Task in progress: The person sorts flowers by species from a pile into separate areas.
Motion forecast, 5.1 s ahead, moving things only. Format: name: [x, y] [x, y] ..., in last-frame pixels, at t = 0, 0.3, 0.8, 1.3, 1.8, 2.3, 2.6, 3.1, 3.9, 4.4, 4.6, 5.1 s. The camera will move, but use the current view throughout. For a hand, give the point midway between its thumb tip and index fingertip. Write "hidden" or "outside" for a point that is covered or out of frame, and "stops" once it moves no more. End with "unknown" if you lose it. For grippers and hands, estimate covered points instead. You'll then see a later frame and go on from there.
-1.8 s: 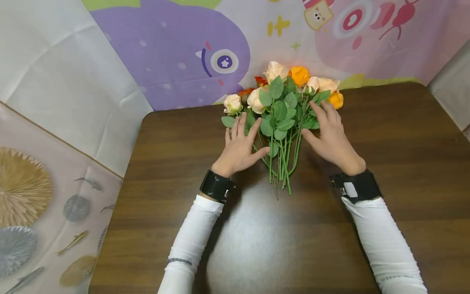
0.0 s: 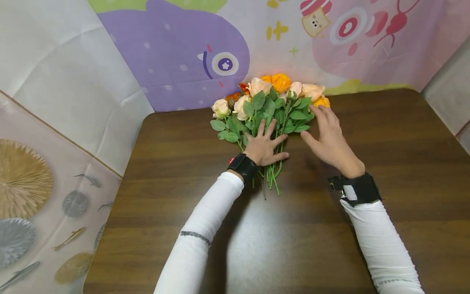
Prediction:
bunch of artificial flowers: hidden [262, 121] [256, 122] [251, 122] [245, 123] [239, 124] [236, 125] [229, 127] [218, 129] [211, 130] [206, 131] hidden
orange rose: hidden [297, 124] [291, 124] [285, 124] [280, 125] [273, 126] [270, 127] [263, 127] [252, 126] [245, 127] [241, 126] hidden

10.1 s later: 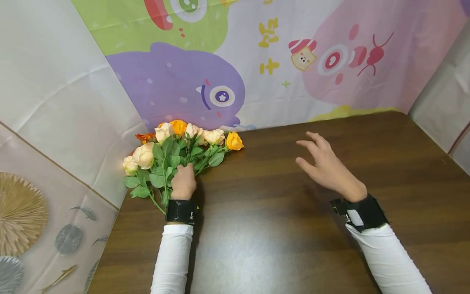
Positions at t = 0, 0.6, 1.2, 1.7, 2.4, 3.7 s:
orange rose: [216, 159] [216, 159] [216, 162] [212, 154] [223, 157] [276, 127]
left hand: [192, 172] [190, 174] [192, 178] [195, 171] [196, 178] [274, 177]
right hand: [292, 152] [291, 153] [291, 153] [290, 153] [289, 154] [270, 166]

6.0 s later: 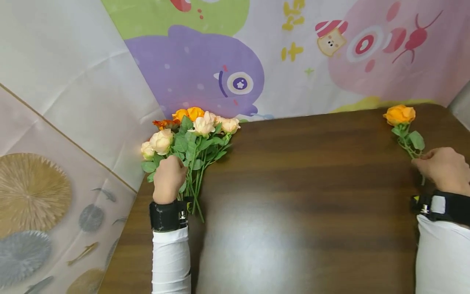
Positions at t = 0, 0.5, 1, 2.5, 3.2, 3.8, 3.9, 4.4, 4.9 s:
leafy peach rose: [194, 155] [193, 155] [194, 146] [285, 129] [367, 113] [370, 136] [370, 141] stops
left hand: [184, 170] [189, 173] [187, 170] [270, 171] [257, 167] [257, 170] [257, 169] [258, 169] [253, 168]
right hand: [410, 163] [389, 143] [370, 144] [280, 182] [351, 155] [370, 172] [370, 173] [365, 173] [368, 169]

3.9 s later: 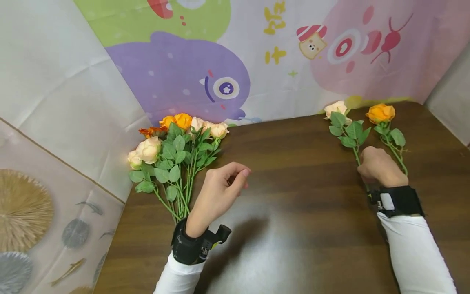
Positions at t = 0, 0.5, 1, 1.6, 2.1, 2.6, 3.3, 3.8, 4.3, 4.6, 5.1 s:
peach rose with drooping petal: hidden hidden hidden [191, 156] [193, 155] [194, 155] [195, 154] [196, 142] [239, 117] [276, 122] [280, 122]
left hand: [247, 173] [247, 172] [242, 172] [180, 176] [189, 182] [190, 179] [190, 180] [189, 175] [236, 169] [267, 184] [272, 185]
right hand: [356, 170] [352, 171] [354, 167] [330, 151] [318, 159] [316, 160] [315, 161] [313, 162] [286, 170] [269, 173] [272, 176]

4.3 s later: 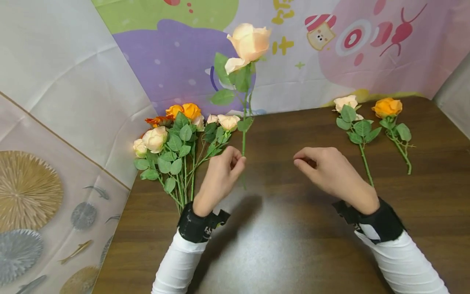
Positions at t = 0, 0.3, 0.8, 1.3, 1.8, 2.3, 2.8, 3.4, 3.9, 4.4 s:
peach rose with drooping petal: [245, 108] [281, 114] [285, 113] [355, 112] [354, 132] [351, 132] stops
pale pink rosebud: [203, 148] [203, 148] [203, 148] [203, 148] [203, 148] [203, 148] [203, 148] [201, 148] [200, 147] [218, 108]
left hand: [239, 160] [270, 175] [275, 176] [265, 168] [265, 170] [261, 168] [215, 150] [191, 169] [193, 170] [213, 156]
right hand: [289, 162] [273, 165] [276, 167] [347, 146] [351, 159] [348, 161] [346, 153] [330, 145] [325, 148] [309, 154]

